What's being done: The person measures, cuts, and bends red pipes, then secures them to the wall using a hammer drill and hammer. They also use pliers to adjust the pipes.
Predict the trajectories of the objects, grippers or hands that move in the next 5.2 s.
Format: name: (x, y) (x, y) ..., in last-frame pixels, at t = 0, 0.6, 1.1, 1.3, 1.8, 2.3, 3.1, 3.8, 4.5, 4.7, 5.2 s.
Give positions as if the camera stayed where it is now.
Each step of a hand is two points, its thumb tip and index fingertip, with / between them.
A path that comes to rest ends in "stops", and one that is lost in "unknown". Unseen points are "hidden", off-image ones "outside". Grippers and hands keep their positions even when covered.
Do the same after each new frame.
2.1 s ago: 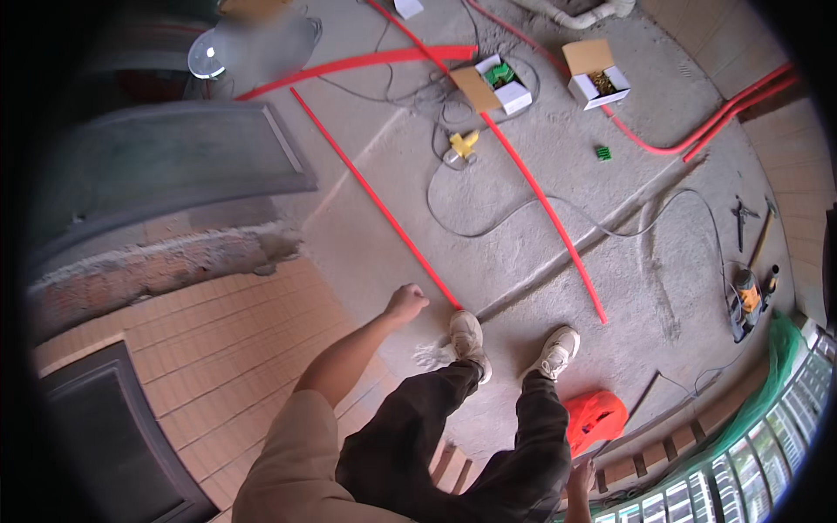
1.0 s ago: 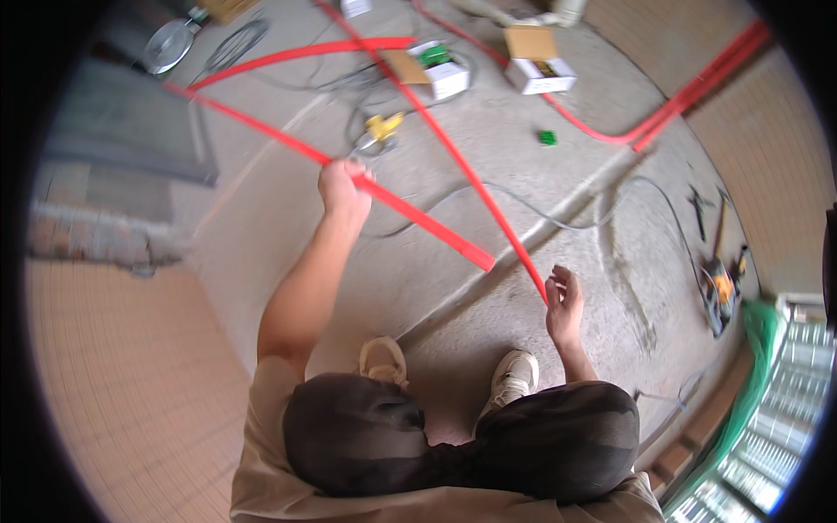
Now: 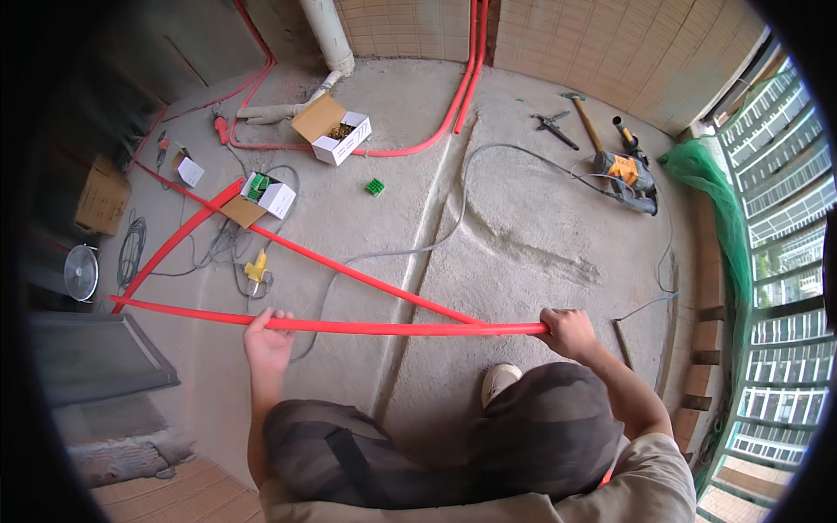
short red pipe with socket end: (307, 326) (252, 334) (271, 335) (261, 338) (254, 337) (295, 330) (276, 281) (237, 284) (238, 385) (202, 341) (126, 253)
long red pipe: (298, 248) (298, 248) (317, 254) (314, 259) (272, 258) (320, 262) (285, 272) (416, 293) (326, 276) stops
black pipe cutter pliers: (555, 128) (555, 128) (555, 128) (555, 128) (555, 128) (555, 128) (555, 128) (555, 128) (555, 128) (555, 117) (283, 150)
left hand: (266, 308)/(270, 310) (280, 330)/(281, 331) (295, 341)/(291, 345) (298, 332)/(280, 333) (295, 353)/(281, 358) (319, 337)/(311, 331) (287, 276)/(274, 257) (231, 260)/(235, 253) (248, 363)/(255, 373) (202, 328)/(215, 337) (94, 163)/(98, 179)
right hand: (534, 335)/(551, 327) (438, 332)/(434, 310) (478, 332)/(474, 328) (478, 323)/(471, 343) (471, 364)/(484, 360) (483, 332)/(489, 340) (575, 357)/(588, 354) (634, 316)/(633, 301) (567, 164)/(579, 154) (573, 135)/(581, 139) (415, 170)/(422, 167)

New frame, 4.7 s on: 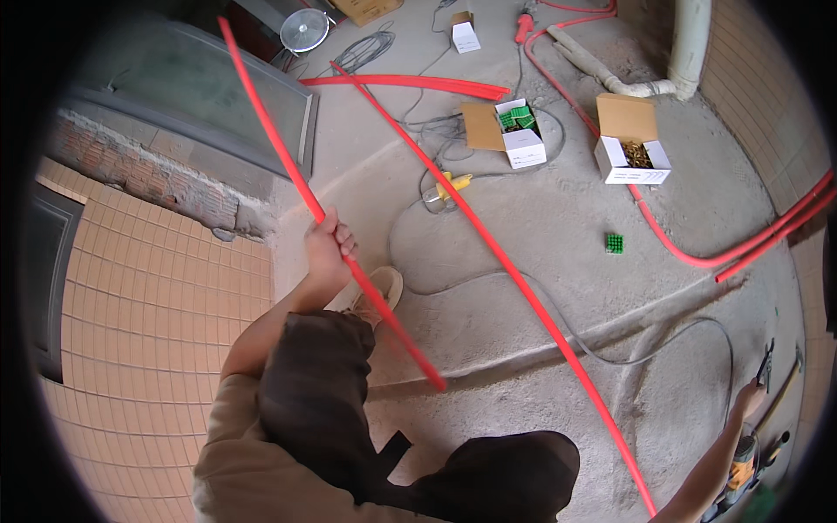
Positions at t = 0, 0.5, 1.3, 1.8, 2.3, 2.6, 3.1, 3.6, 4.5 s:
short red pipe with socket end: (319, 214) (314, 73) (384, 161) (369, 187) (363, 166) (365, 175) (363, 154) (368, 157) (350, 162)
long red pipe: (504, 259) (504, 259) (504, 259) (504, 259) (400, 221) (401, 219) (400, 187) (410, 199) (416, 189)
black pipe cutter pliers: (765, 366) (548, 177) (354, 210) (311, 189) (373, 231) (389, 249) (396, 233) (417, 246) (384, 211)
left hand: (328, 206)/(332, 225) outside (364, 151)/(369, 149) (365, 184)/(379, 175) (357, 156)/(360, 153) (351, 152)/(353, 148) (345, 134)/(354, 123) (350, 135)/(354, 122) (348, 149)/(335, 145)
right hand: (757, 374)/(757, 382) (645, 296)/(652, 298) (489, 365)/(500, 370) (422, 317)/(423, 325) (436, 302)/(454, 295) (463, 317)/(467, 308) (501, 334)/(505, 316) (504, 339)/(508, 326) (462, 293)/(478, 285)

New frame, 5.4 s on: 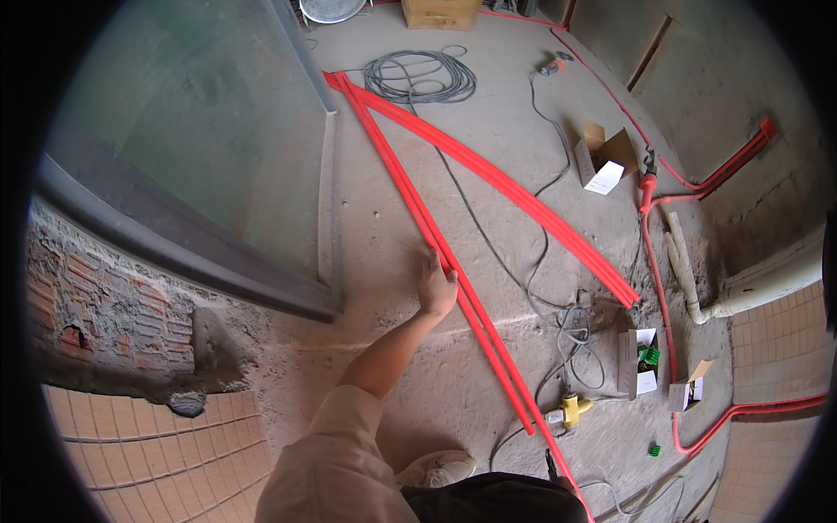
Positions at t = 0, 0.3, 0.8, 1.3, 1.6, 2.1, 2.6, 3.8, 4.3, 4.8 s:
short red pipe with socket end: (433, 248) (431, 251) (438, 277) (466, 313) (466, 310) (466, 311) (468, 317) (478, 331) stops
long red pipe: (494, 337) (494, 337) (494, 337) (494, 337) (494, 337) (512, 415) (516, 416) (536, 363) (634, 379) (804, 380)
red pipe offcut: hidden hidden hidden hidden hidden hidden hidden outside (519, 460) (526, 373)
black pipe cutter pliers: (552, 467) (540, 469) (511, 467) (520, 488) (520, 485) (535, 493) (541, 484) (552, 363) stops
left hand: (451, 271)/(431, 246) (452, 274)/(435, 251) (436, 286)/(449, 257) (469, 343)/(502, 342) (474, 342)/(500, 342) (479, 342)/(493, 345) (478, 336)/(491, 336) (553, 368)/(551, 362) unknown
right hand: (534, 489)/(545, 483) (534, 473)/(540, 473) (497, 474)/(487, 486) (509, 485)/(505, 494) (509, 485)/(507, 492) (527, 494)/(521, 495) (532, 478)/(524, 496) outside/(594, 520) (562, 503)/(569, 492) (601, 506)/(619, 498)

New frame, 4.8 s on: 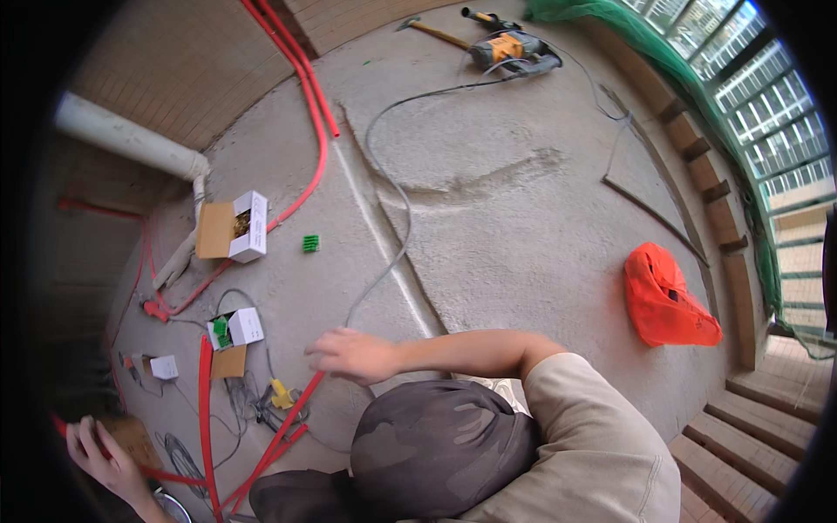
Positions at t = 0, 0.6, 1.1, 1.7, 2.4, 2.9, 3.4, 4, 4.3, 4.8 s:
long red pipe: (105, 451) (326, 351) (237, 443) (271, 518) (337, 480) (135, 322) hidden hidden hidden outside
pipe bending spring with pull wire: (658, 217) (637, 196) (591, 184) (518, 199) (478, 234) (459, 213) (516, 154) (489, 137) (486, 147) (475, 156)
left hand: (90, 432)/(84, 423) (242, 476)/(240, 486) (224, 490)/(225, 500) (253, 513)/outside (284, 452)/(280, 447) (146, 423)/(141, 424) unknown
right hand: (340, 376)/(317, 367) (644, 211)/(648, 198) (593, 177)/(596, 172) (540, 199)/(540, 194) (532, 232)/(539, 228) (484, 213)/(491, 212) (492, 149)/(496, 158) (488, 158)/(495, 163) (488, 170)/(497, 172) (483, 188)/(487, 199)

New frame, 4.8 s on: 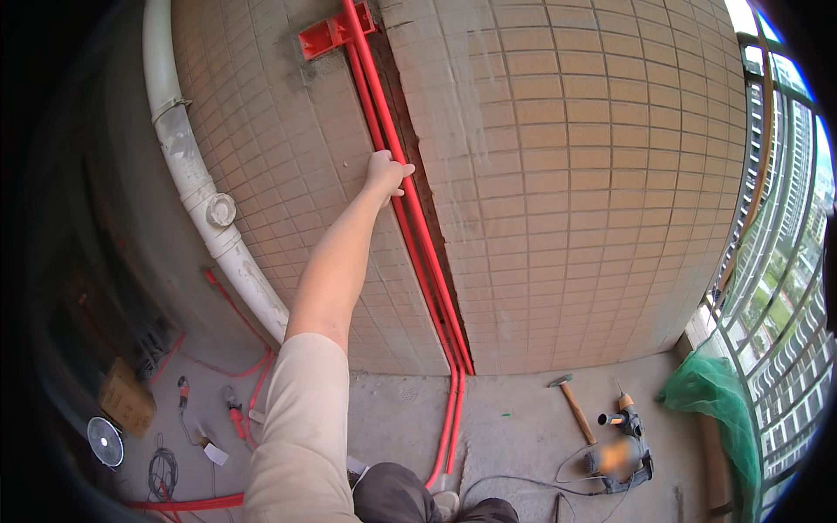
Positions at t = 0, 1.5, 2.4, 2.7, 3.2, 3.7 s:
long red pipe: (402, 167) hidden (440, 211) (406, 146) (391, 120) hidden
pipe bending spring with pull wire: (557, 509) outside outside outside outside outside
right hand: outside outside outside (557, 517)/(561, 518) (557, 506)/(560, 509) outside

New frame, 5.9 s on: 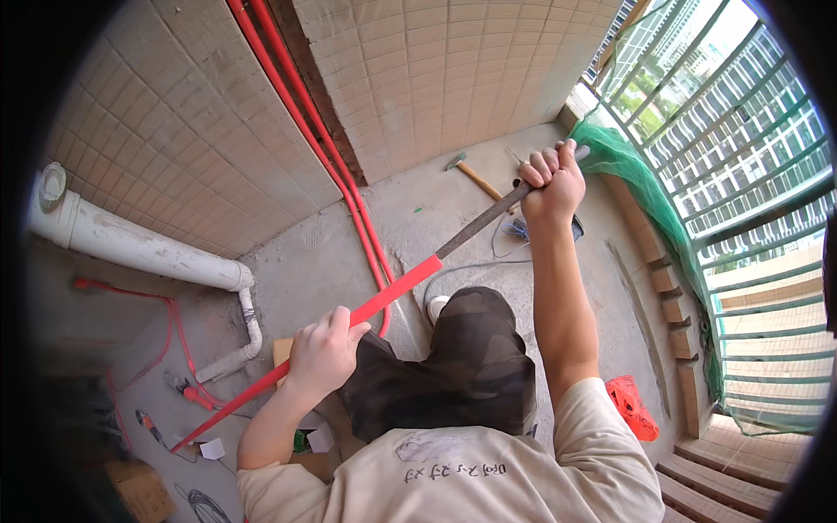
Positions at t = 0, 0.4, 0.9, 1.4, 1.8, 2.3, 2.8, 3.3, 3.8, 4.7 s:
long red pipe: (320, 340) (343, 316) (310, 334) (330, 326) (342, 360) (390, 395) (397, 380) (417, 376) (417, 375) (403, 361)
pipe bending spring with pull wire: (504, 205) (542, 197) (481, 243) hidden hidden hidden hidden hidden hidden hidden
left hand: (365, 325)/(345, 326) (390, 306)/(367, 304) (396, 299)/(373, 296) (382, 328)/(364, 320) (355, 354)/(341, 377) (388, 402)/(385, 424) (402, 382)/(394, 403) (425, 378)/(418, 400) (423, 387)/(417, 403) (414, 378)/(415, 393)
right hand: (572, 141)/(560, 149) (591, 155)/(567, 163) (518, 307)/(506, 268) (492, 281)/(508, 260) (505, 299)/(531, 287) (511, 307)/(534, 307) (524, 316)/(543, 326) (535, 322)/(547, 336) (526, 323)/(540, 333) (493, 328)/(497, 346)

